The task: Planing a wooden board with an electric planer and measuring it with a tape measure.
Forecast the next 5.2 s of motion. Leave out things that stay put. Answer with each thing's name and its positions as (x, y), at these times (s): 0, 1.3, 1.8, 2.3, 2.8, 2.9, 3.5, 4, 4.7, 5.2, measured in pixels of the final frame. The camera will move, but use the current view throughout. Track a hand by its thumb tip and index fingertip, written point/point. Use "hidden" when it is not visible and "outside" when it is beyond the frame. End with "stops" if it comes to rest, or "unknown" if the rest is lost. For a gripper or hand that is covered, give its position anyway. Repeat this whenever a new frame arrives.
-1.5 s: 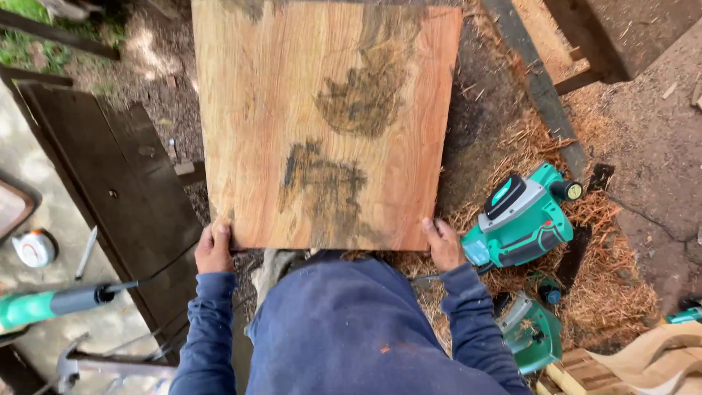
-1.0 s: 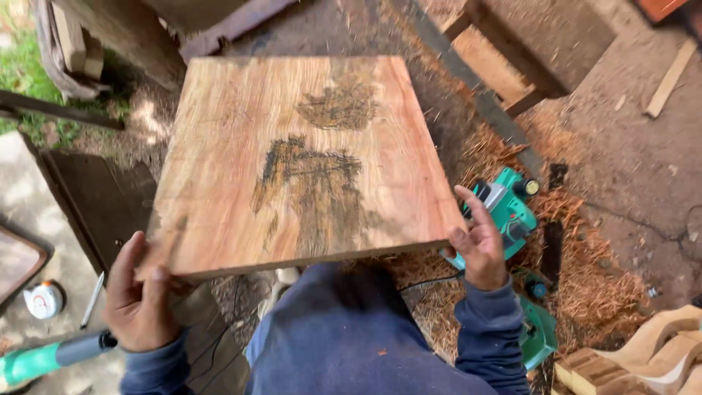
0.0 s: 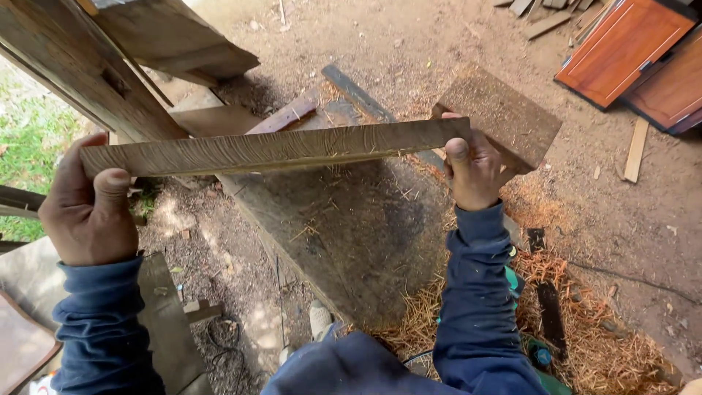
square wooden board with dark patches: (280, 147) (292, 209) (295, 207) (304, 236) (322, 238) (332, 239) (343, 223) (366, 209) stops
teal electric planer with yellow dial: (512, 283) (512, 283) (512, 283) (512, 283) (512, 283) (512, 283) (500, 274) (470, 358) (467, 209) (468, 196)
left hand: (122, 170)/(101, 139) (129, 307)/(92, 266) (135, 300)/(99, 258) (143, 341)/(135, 310) (227, 316)/(216, 299) (235, 304)/(224, 288) (275, 275)/(255, 248) (355, 202)/(339, 179) stops
right hand: (457, 146)/(445, 121) (455, 247)/(451, 207) (459, 247)/(455, 211) (473, 277)/(441, 239) (419, 313)/(414, 318) (427, 321)/(433, 315) (504, 293)/(507, 286) outside (458, 244)/(461, 244) (461, 223)/(466, 229)

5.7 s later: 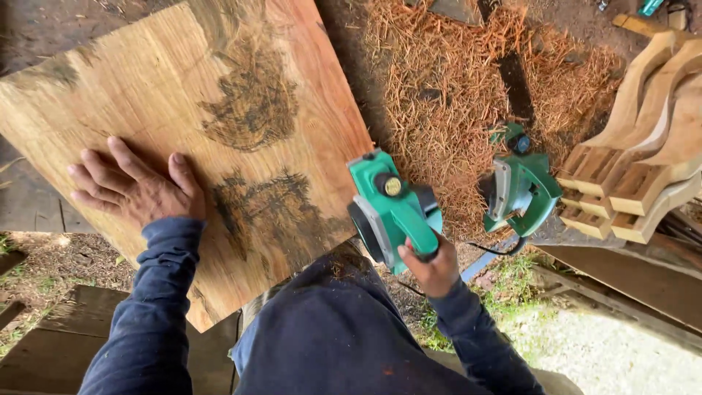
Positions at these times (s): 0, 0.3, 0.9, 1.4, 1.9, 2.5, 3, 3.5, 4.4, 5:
teal electric planer with yellow dial: (393, 214) (368, 159) (284, 6) (398, 238) (357, 149) outside (380, 259) (332, 171) (323, 103) (384, 180)
left hand: (180, 160)/(113, 144) (183, 160)/(115, 144) (180, 163)/(112, 144) (184, 155)/(121, 138) (182, 154)/(115, 137) (183, 164)/(116, 144) (182, 155)/(114, 136) (185, 158)/(121, 139) (186, 155)/(123, 132) (190, 154)/(124, 135)
right hand: (404, 250)/(409, 249) (378, 189)/(384, 193) outside (401, 265)/(406, 265) (367, 182)/(374, 185) outside (388, 286)/(394, 285) (342, 196)/(349, 199) (334, 122)/(341, 112) (393, 217)/(401, 222)

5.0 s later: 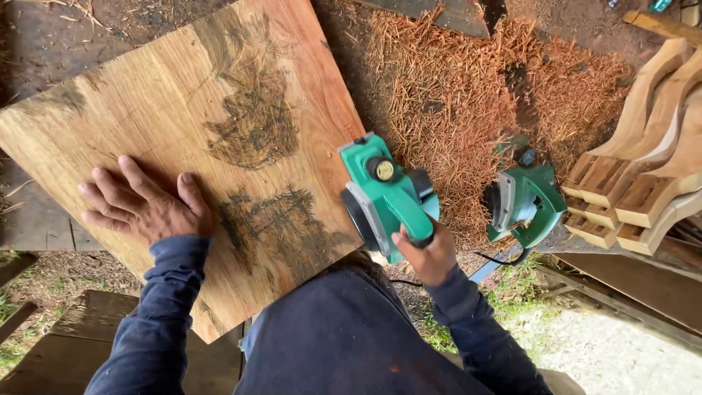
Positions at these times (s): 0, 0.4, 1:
teal electric planer with yellow dial: (386, 200) (351, 135) (296, 44)
left hand: (188, 175)/(120, 159) (189, 179)/(122, 162) (190, 189)/(122, 175)
right hand: (397, 235)/(404, 240) (363, 165)/(370, 169) (296, 33)/(304, 38)

